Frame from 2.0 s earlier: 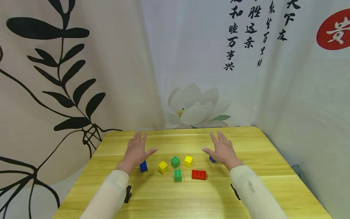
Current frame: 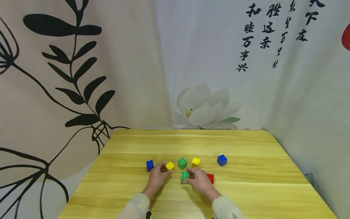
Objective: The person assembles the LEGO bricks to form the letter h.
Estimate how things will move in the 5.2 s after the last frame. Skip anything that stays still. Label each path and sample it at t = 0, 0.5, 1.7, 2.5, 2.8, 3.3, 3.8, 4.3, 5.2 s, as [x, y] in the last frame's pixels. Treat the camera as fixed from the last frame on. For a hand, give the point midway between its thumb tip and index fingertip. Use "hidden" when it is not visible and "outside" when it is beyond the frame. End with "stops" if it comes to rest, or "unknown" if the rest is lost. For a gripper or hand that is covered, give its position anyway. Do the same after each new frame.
yellow square brick: [170, 166] [171, 167] [176, 166] [183, 170] stops
left hand: [166, 168] [167, 169] [172, 166] [180, 169] [180, 169] [180, 169] [180, 170] [181, 170] [178, 165]

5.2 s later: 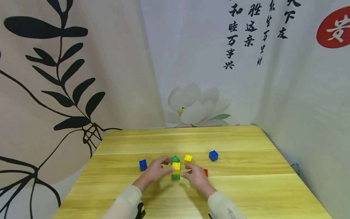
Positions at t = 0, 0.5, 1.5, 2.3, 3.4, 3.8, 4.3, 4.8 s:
green square brick: [176, 159] [176, 159] [176, 159] [176, 159] [174, 158] [171, 149] [184, 138] [207, 143]
left hand: [170, 162] [167, 155] [167, 152] [171, 158] [170, 157] [167, 146] [180, 136] [203, 140]
right hand: [180, 169] [189, 161] [213, 150] [212, 154] [210, 159] stops

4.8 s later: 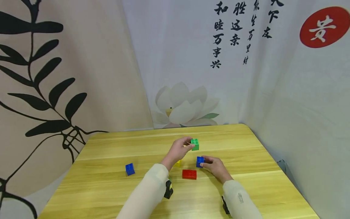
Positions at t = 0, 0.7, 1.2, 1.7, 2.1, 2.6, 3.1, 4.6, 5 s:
green square brick: [195, 144] [201, 155] [201, 156] [202, 157] [201, 157] [199, 160] stops
left hand: [190, 142] [197, 153] [197, 156] [198, 156] [197, 155] [195, 154] [191, 149] [157, 148] [157, 159]
right hand: [197, 160] [197, 160] [197, 161] [198, 162] [197, 162] [197, 162] [201, 162] [190, 171] [189, 172]

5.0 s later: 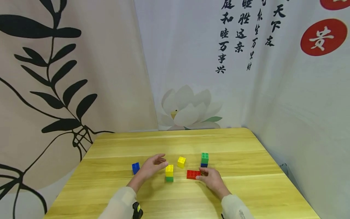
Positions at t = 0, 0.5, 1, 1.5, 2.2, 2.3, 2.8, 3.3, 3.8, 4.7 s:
yellow square brick: [170, 170] [170, 171] [170, 170] [172, 170] [177, 167] [178, 166] [184, 163] [188, 161] stops
green square brick: [170, 179] [170, 180] [170, 179] [172, 178] [177, 175] [177, 175] [184, 172] [188, 169] [190, 166] [190, 166]
long red brick: [194, 175] [194, 175] [194, 175] [195, 172] [197, 161] [197, 160] [199, 154] [199, 151] [195, 152] [195, 153]
left hand: [164, 158] [166, 167] [166, 168] [168, 167] [173, 165] [174, 164] [180, 162] [184, 158] [186, 156] [188, 151]
right hand: [194, 172] [195, 174] [195, 174] [195, 172] [198, 162] [198, 161] [200, 154] [200, 151] [197, 152] [195, 153]

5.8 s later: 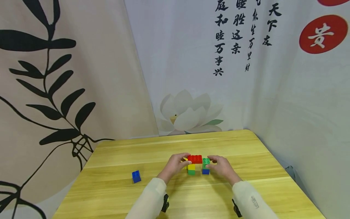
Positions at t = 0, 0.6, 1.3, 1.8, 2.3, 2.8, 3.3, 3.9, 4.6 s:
right hand: [204, 161] [203, 162] [200, 163] [196, 160] [196, 161] [200, 161] [198, 161] stops

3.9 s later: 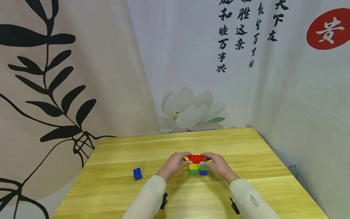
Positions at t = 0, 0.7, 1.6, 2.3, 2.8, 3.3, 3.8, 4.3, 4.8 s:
yellow square brick: [193, 167] [193, 167] [193, 168] [191, 169] [184, 172] [178, 176] stops
green square brick: [193, 172] [193, 172] [193, 173] [191, 174] [184, 178] [178, 181] stops
green square brick: [204, 167] [204, 167] [204, 167] [202, 169] [195, 173] [190, 174] stops
blue square brick: [203, 173] [203, 173] [203, 173] [201, 175] [195, 178] [189, 181] stops
long red brick: [196, 159] [196, 160] [196, 160] [194, 162] [188, 165] [181, 168] stops
left hand: [190, 159] [190, 160] [190, 160] [187, 162] [181, 165] [175, 169] [173, 169] [170, 168] [148, 170]
right hand: [197, 159] [197, 160] [197, 160] [195, 162] [188, 164] [183, 168] stops

